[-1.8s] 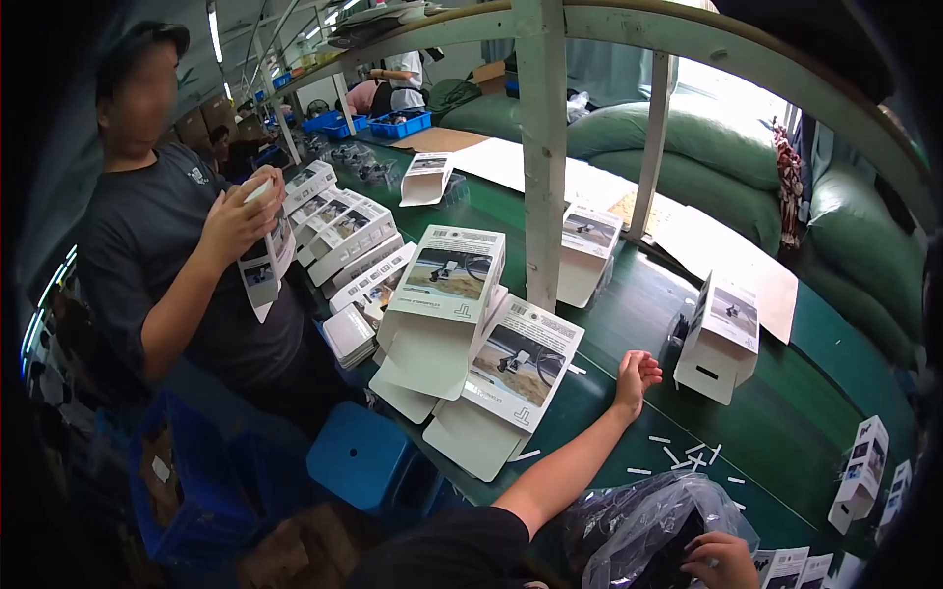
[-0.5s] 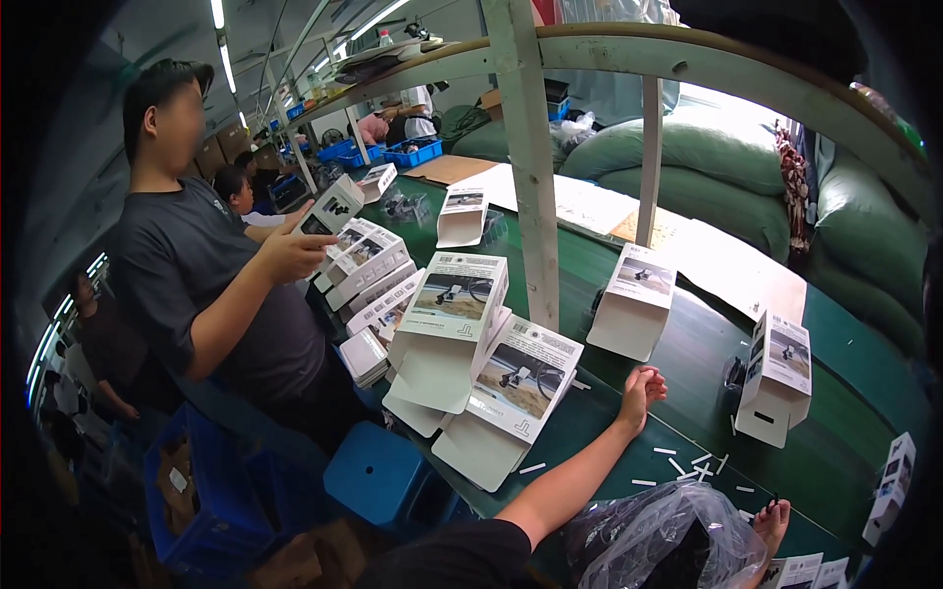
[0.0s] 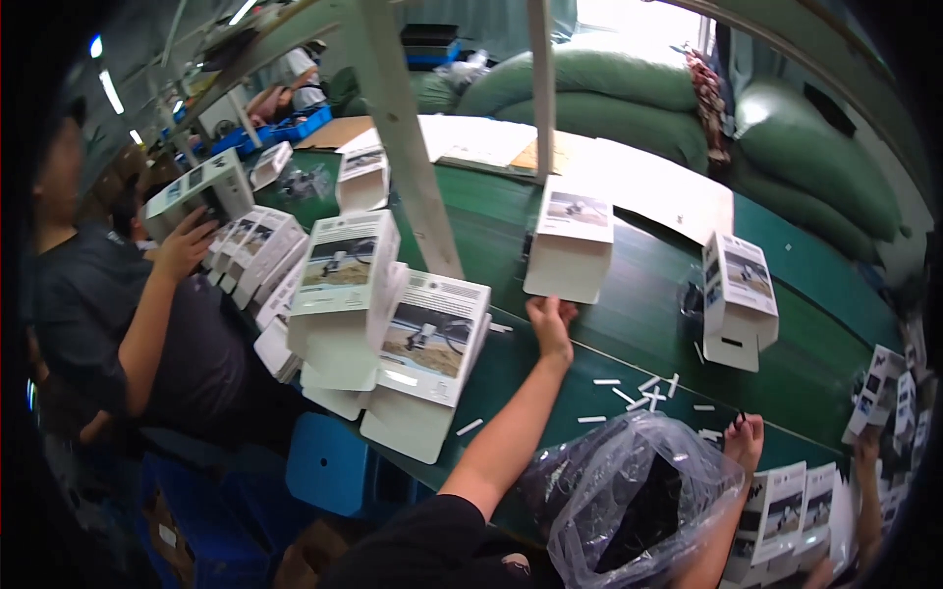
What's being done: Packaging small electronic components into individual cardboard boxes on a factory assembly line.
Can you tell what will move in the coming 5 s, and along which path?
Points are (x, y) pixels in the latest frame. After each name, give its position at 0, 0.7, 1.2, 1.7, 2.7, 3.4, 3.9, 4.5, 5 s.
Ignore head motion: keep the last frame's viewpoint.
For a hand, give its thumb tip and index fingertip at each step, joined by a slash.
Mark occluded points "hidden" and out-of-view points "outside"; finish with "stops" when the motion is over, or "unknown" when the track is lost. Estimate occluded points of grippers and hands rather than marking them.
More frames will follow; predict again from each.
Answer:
white printed cardboard box: (570, 243) (609, 258) (613, 266) (753, 325) stops
white printed cardboard box: (362, 180) (362, 180) (362, 180) (362, 180) (362, 180) (362, 180) (362, 180) (362, 180) (548, 243)
black plastic hang tab: (740, 421) (595, 292) (604, 304) (745, 365) stops
black plastic hang tab: hidden hidden hidden hidden (744, 442) (727, 424) (723, 424) (724, 404) (564, 282)
left hand: (553, 296)/(548, 293) (585, 309)/(591, 306) (599, 319)/(604, 313) (594, 316)/(597, 323) outside (595, 332)/(600, 326) (593, 339)/(591, 336) (562, 289)/(565, 289) (561, 299)/(565, 294)
right hand: (743, 423)/(746, 419) (612, 295)/(608, 294) (622, 312)/(620, 311) (640, 520)/(623, 508) (746, 441)/(743, 431) (733, 421)/(730, 415) (733, 420)/(730, 415) (728, 407)/(729, 399) (585, 282)/(580, 281)

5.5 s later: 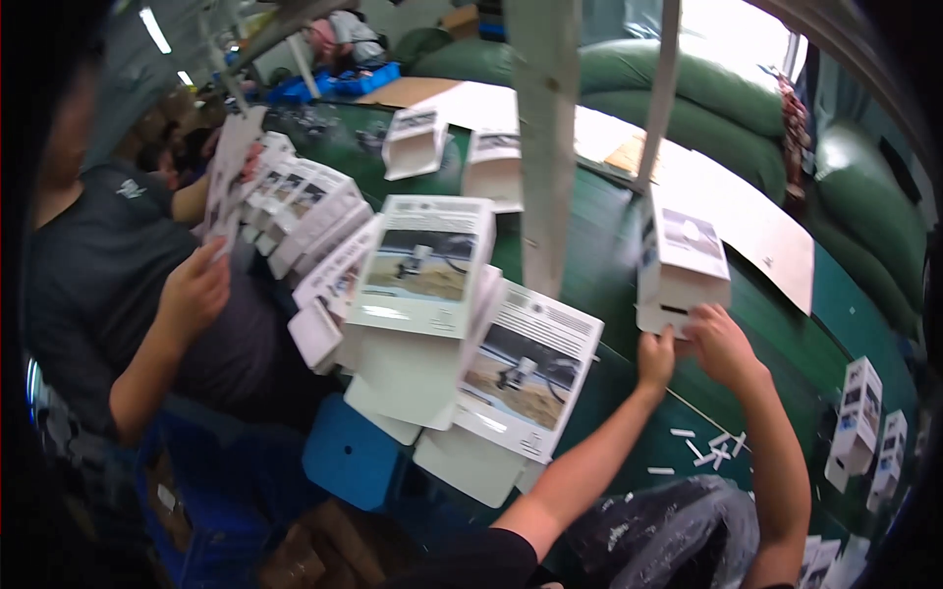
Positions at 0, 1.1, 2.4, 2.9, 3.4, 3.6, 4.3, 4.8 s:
white printed cardboard box: (682, 265) (879, 439) stops
white printed cardboard box: (495, 166) (495, 166) (495, 166) (646, 235) (688, 227) (667, 228) (745, 325) (762, 336)
black plastic hang tab: (676, 311) (808, 409) stops
black plastic hang tab: hidden hidden (782, 475) (801, 443) (722, 304) (731, 320) (758, 381) (725, 363)
left hand: (664, 328)/(670, 327) (636, 329)/(633, 323) (627, 306)/(625, 304) (627, 288)/(630, 288) (646, 298)/(654, 302) (655, 300)/(666, 304) (683, 349)/(684, 344) (685, 359)/(685, 352)
right hand: (695, 344)/(689, 339) (766, 506)/(769, 486) (773, 471)/(778, 460) (798, 443)/(798, 429) (724, 302)/(716, 261) (698, 279)/(692, 249) (753, 384)/(749, 374) (712, 362)/(713, 358)

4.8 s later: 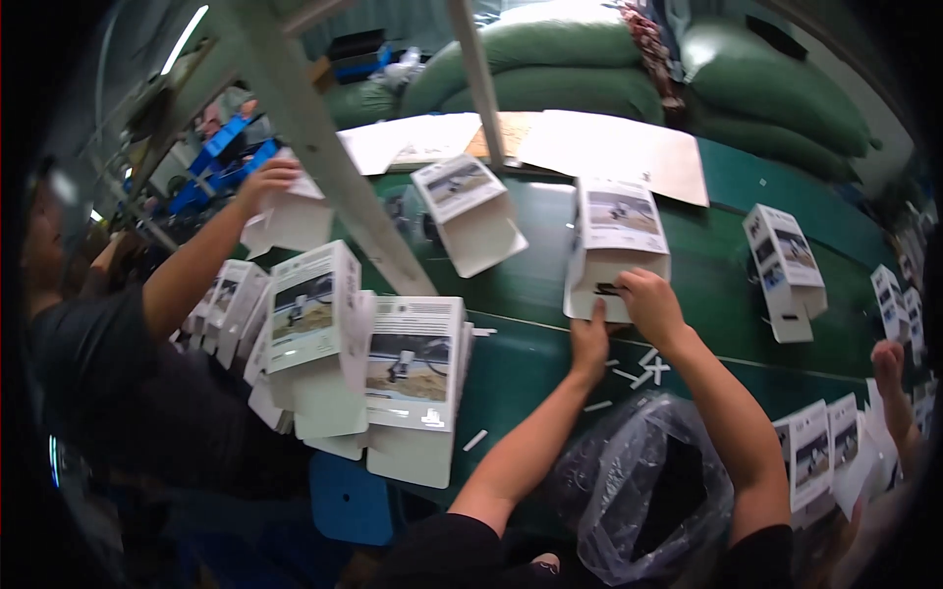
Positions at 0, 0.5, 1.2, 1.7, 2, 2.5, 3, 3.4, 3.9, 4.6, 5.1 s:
white printed cardboard box: (619, 247) (622, 247) (754, 285) stops
white printed cardboard box: (469, 214) (469, 214) (469, 214) (590, 245) (585, 250) (600, 246) (627, 256) (756, 274) stops
white printed cardboard box: (292, 211) (292, 211) (292, 211) (292, 211) (292, 211) (292, 211) (292, 211) (535, 244) (565, 242) (602, 247) (613, 252)
black plastic hang tab: (609, 289) (613, 301) (726, 320) (726, 320) (726, 320) (726, 320) (726, 320) (726, 320) (726, 320) hidden hidden
black plastic hang tab: hidden hidden hidden hidden (676, 393) (596, 276) (622, 291) (687, 298) stops
black plastic hang tab: hidden hidden hidden hidden hidden hidden hidden hidden (657, 507) (591, 287) (608, 285)
left hand: (593, 301)/(594, 295) (616, 306)/(619, 295) (555, 290)/(558, 290) (549, 284)/(547, 275) (556, 289)/(553, 279) (585, 299)/(585, 287) (606, 305)/(607, 297) (543, 290)/(547, 288) (543, 280)/(540, 282) (569, 291)/(577, 286) (587, 294)/(594, 291)
right hand: (618, 293)/(617, 289) (637, 310)/(630, 299) (677, 488)/(671, 483) (674, 503)/(676, 498) (673, 400)/(680, 392) (602, 273)/(603, 272) (648, 320)/(638, 314) (660, 511)/(653, 501) (674, 522)/(667, 510) (614, 303)/(604, 296) (617, 290)/(617, 286)

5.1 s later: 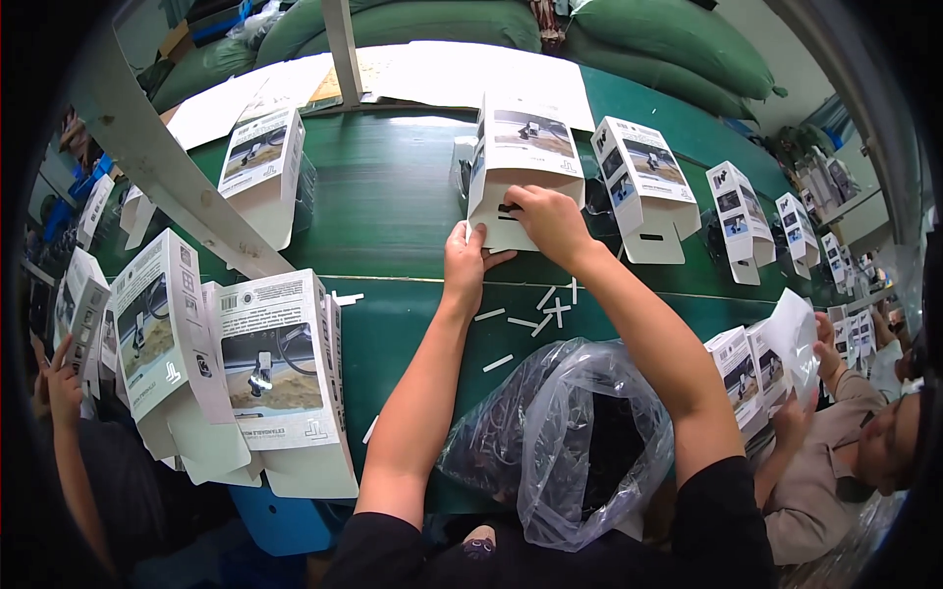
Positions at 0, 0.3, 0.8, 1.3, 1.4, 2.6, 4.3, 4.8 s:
white printed cardboard box: (525, 169) (537, 175) (570, 190) (697, 209) stops
white printed cardboard box: (262, 177) (262, 177) (262, 177) (262, 177) (262, 177) (357, 189) (468, 195) (468, 195)
black plastic hang tab: (508, 212) (519, 219) (545, 228) (586, 241) (586, 241) (586, 241) hidden hidden
black plastic hang tab: hidden hidden hidden hidden hidden (379, 228) (483, 249) (483, 249)
black plastic hang tab: hidden hidden hidden hidden hidden hidden (588, 407) (569, 359)
left hand: (481, 224)/(488, 219) (492, 229)/(500, 224) (507, 235)/(512, 232) (505, 249)/(501, 247) (460, 243)/(456, 239) (416, 244)/(420, 240) (389, 240)/(405, 239) (305, 233)/(319, 229)
right hand: (519, 216)/(517, 211) (526, 220)/(528, 216) (586, 264)/(563, 254) (597, 440)/(592, 429) (599, 439)/(593, 430) (424, 232)/(417, 226) (605, 410)/(598, 405) (596, 362)/(592, 350)

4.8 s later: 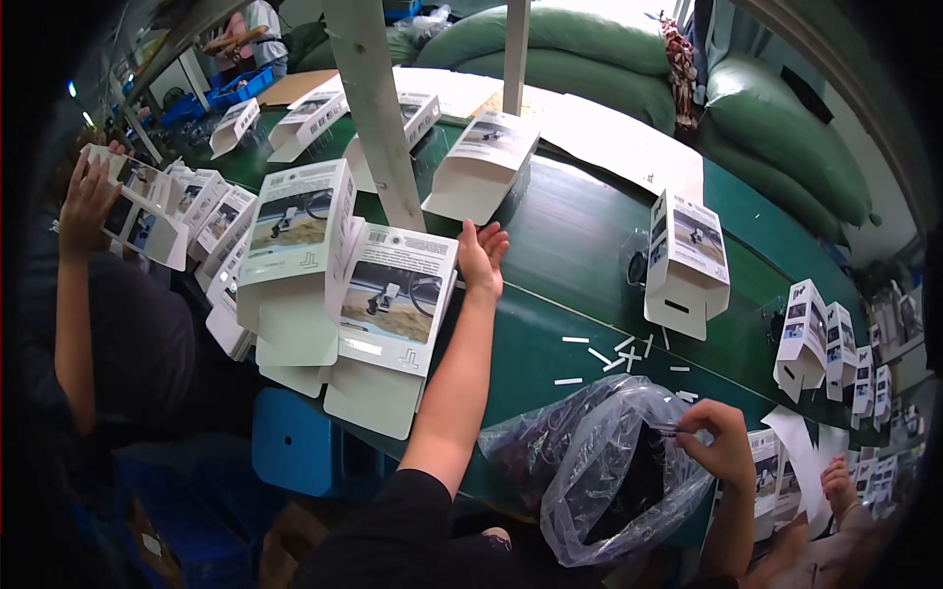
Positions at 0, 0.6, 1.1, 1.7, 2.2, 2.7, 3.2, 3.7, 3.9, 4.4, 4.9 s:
white printed cardboard box: (483, 165) (518, 184) (541, 186) (632, 213) stops
white printed cardboard box: (408, 125) (408, 125) (408, 125) (408, 125) (408, 125) (408, 125) (537, 173) (553, 185) (567, 190) (601, 208) (684, 246)
black plastic hang tab: (667, 430) (574, 270) (525, 230) (644, 261) stops
black plastic hang tab: hidden hidden hidden hidden hidden (652, 410) (538, 216) (541, 217) (550, 221) (576, 232) (675, 279)
left hand: (464, 226)/(476, 228) (511, 242)/(521, 240) (533, 253)/(544, 251) (488, 237)/(500, 237) (494, 238)/(502, 235) (501, 237)/(502, 236) (513, 231)/(514, 234) (540, 246)/(544, 251) (543, 247)/(547, 252) (556, 253)/(559, 256) (541, 252)/(547, 246)
right hand: (681, 444)/(684, 431) (598, 274)/(593, 269) (549, 246)/(543, 240) (612, 479)/(601, 463) (642, 482)/(633, 467) (667, 423)/(656, 411) (556, 223)/(550, 223) (561, 227)/(555, 224) (565, 231)/(559, 227) (581, 245)/(575, 239) (625, 272)/(618, 251)

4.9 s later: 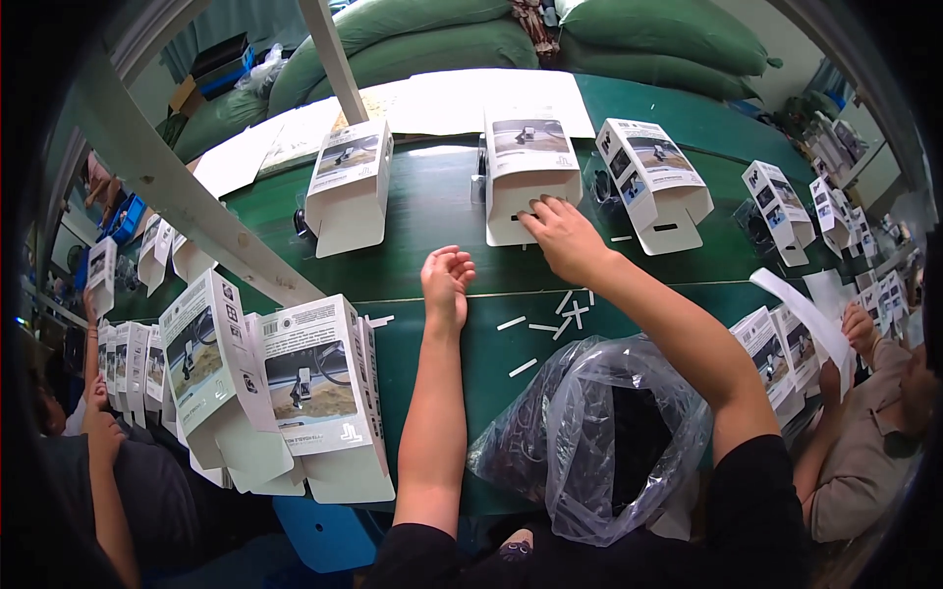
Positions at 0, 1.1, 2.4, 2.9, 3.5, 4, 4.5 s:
white printed cardboard box: (349, 186) (412, 188) (444, 199) (564, 172) stops
white printed cardboard box: hidden (263, 228) (263, 228) (263, 228) (263, 228) (263, 228) (328, 214)
black plastic hang tab: hidden (614, 359) (570, 211) stops
black plastic hang tab: hidden hidden hidden hidden hidden (627, 364) (395, 234)
left hand: (454, 256)/(458, 246) (405, 248)/(413, 246) (453, 267)/(450, 258) (416, 265)/(413, 258) (411, 263)/(409, 254) (391, 263)/(386, 258) (386, 258)/(389, 252)
right hand: (552, 235)/(534, 215) (635, 356)/(625, 347) (624, 411)/(617, 414) (611, 445)/(597, 432) (603, 464)/(593, 452) (648, 377)/(637, 365) (409, 230)/(400, 229)

